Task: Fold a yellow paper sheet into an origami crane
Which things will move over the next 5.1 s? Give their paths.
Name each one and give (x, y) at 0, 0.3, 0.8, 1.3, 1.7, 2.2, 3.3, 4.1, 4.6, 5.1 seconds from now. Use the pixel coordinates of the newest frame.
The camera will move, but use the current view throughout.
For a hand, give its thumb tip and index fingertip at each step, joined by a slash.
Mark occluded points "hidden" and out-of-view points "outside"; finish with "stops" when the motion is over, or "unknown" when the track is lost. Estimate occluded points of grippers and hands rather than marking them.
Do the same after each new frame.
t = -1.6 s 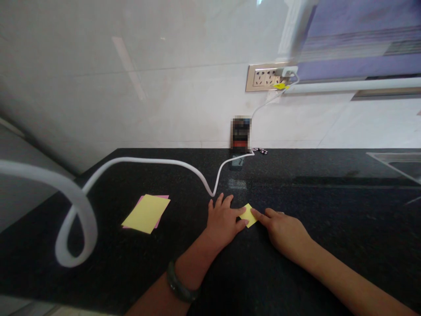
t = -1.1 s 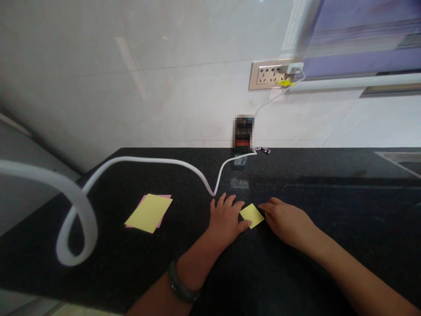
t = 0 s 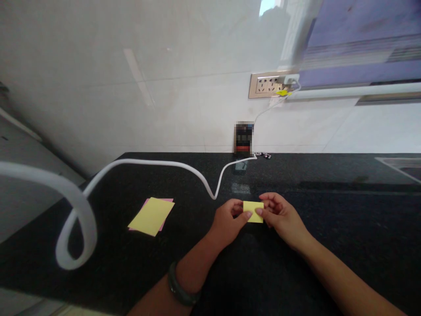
folded yellow origami paper: (253, 212) (252, 209) (249, 208) (251, 207) (251, 205) (254, 217) (250, 220) (253, 216) (253, 216) (250, 218)
left hand: (250, 213)/(247, 208) (248, 209)/(246, 216) (248, 209)/(253, 216) (237, 201)/(254, 215) (247, 210)/(255, 215) (249, 212)/(256, 218) (247, 223)/(242, 211) (251, 234)/(251, 215) stops
right hand: (259, 209)/(259, 200) (262, 210)/(260, 217) (259, 215)/(259, 219) (261, 213)/(258, 213) (268, 206)/(263, 219) (263, 213)/(257, 209) (253, 211)/(254, 212) (260, 215)/(259, 205) (261, 216)/(260, 211) (266, 222)/(253, 213)

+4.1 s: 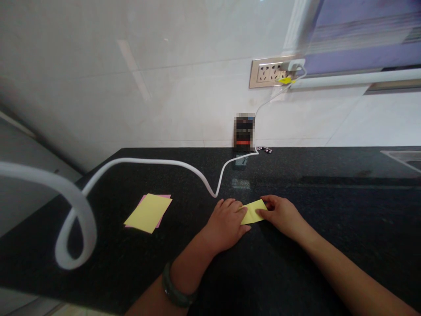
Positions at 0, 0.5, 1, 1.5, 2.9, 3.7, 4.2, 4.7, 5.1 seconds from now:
left hand: (251, 229)/(250, 210) (251, 229)/(251, 208) (250, 229)/(250, 208) (250, 228)/(249, 209) (250, 228)/(248, 208) (250, 229)/(248, 206) (244, 217)/(248, 206) stops
right hand: (260, 211)/(259, 200) (261, 212)/(259, 207) (266, 217)/(253, 209) (265, 221)/(251, 214) (265, 227)/(255, 221) (265, 227)/(253, 220) stops

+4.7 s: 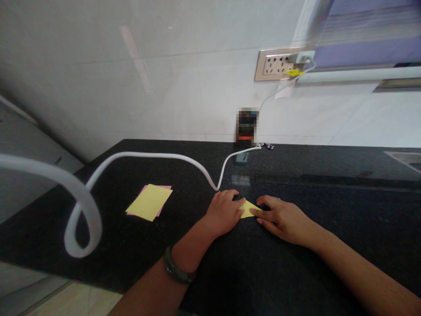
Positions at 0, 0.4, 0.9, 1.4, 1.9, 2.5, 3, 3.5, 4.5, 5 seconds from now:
folded yellow origami paper: (247, 209) (248, 209) (248, 210) (249, 209) (251, 210) (252, 209) (252, 209) (251, 210) (257, 188) (256, 207)
left hand: (243, 211)/(247, 201) (243, 210)/(247, 201) (242, 208)/(249, 197) (258, 225)/(249, 201) (256, 226)/(253, 209) (257, 227)/(251, 211) (256, 226)/(252, 211) (257, 226)/(251, 212) (250, 209)/(247, 193) (249, 210)/(249, 202)
right hand: (264, 221)/(250, 212) (263, 221)/(250, 213) (263, 221)/(251, 213) (263, 220)/(253, 215) (263, 222)/(251, 214) (266, 211)/(249, 203) (265, 209)/(253, 206) (285, 218)/(265, 212) (278, 192)/(280, 195) (264, 201)/(258, 197)

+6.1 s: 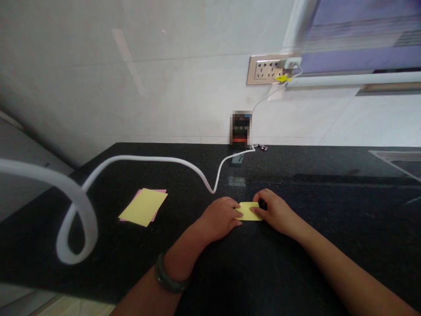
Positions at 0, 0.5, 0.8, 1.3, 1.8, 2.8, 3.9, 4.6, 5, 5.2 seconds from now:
folded yellow origami paper: (248, 211) (245, 211) (245, 211) (244, 210) (240, 212) stops
left hand: (242, 225)/(244, 218) (243, 225)/(241, 208) stops
right hand: (255, 208)/(255, 205) (255, 205)/(252, 206) (254, 204)/(251, 207) (254, 207)/(248, 204) (250, 217)/(244, 216) (251, 221)/(247, 224) (252, 225)/(248, 226) stops

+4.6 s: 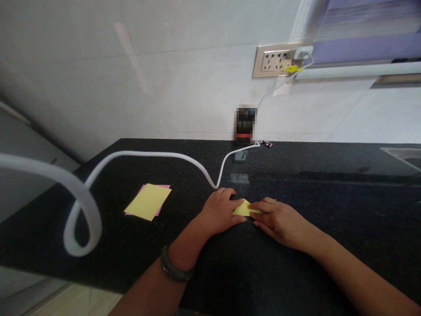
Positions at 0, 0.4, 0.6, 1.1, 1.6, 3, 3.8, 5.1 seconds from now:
left hand: (246, 221)/(245, 201) (246, 222)/(245, 202) (246, 221)/(245, 202) (246, 220)/(247, 197) (256, 232)/(251, 205) (257, 232)/(246, 213) stops
right hand: (257, 223)/(251, 222) (258, 223)/(250, 222) (258, 223)/(252, 223) (258, 224)/(252, 223) (257, 223)/(252, 222) (272, 223)/(260, 218) (273, 222)/(260, 222) (252, 213)/(253, 207)

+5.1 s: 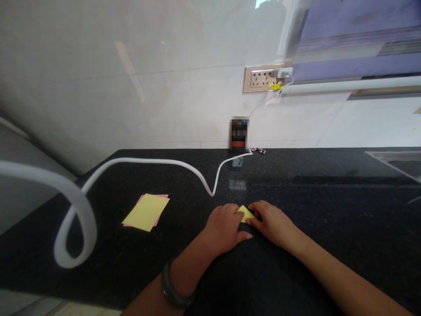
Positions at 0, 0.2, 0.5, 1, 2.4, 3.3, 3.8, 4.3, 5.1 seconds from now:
left hand: (253, 238)/(245, 219) (250, 228)/(246, 207) (239, 221)/(241, 205) (234, 215)/(236, 211) (242, 206)/(244, 214) (246, 213)/(250, 208) (244, 215)/(256, 207) (244, 215)/(256, 218) (244, 215)/(251, 203)
right hand: (249, 219)/(250, 213) (253, 221)/(254, 218) (254, 221)/(251, 209) (256, 220)/(253, 211) (254, 207)/(254, 214) (258, 205)/(256, 195) (254, 209)/(254, 197) stops

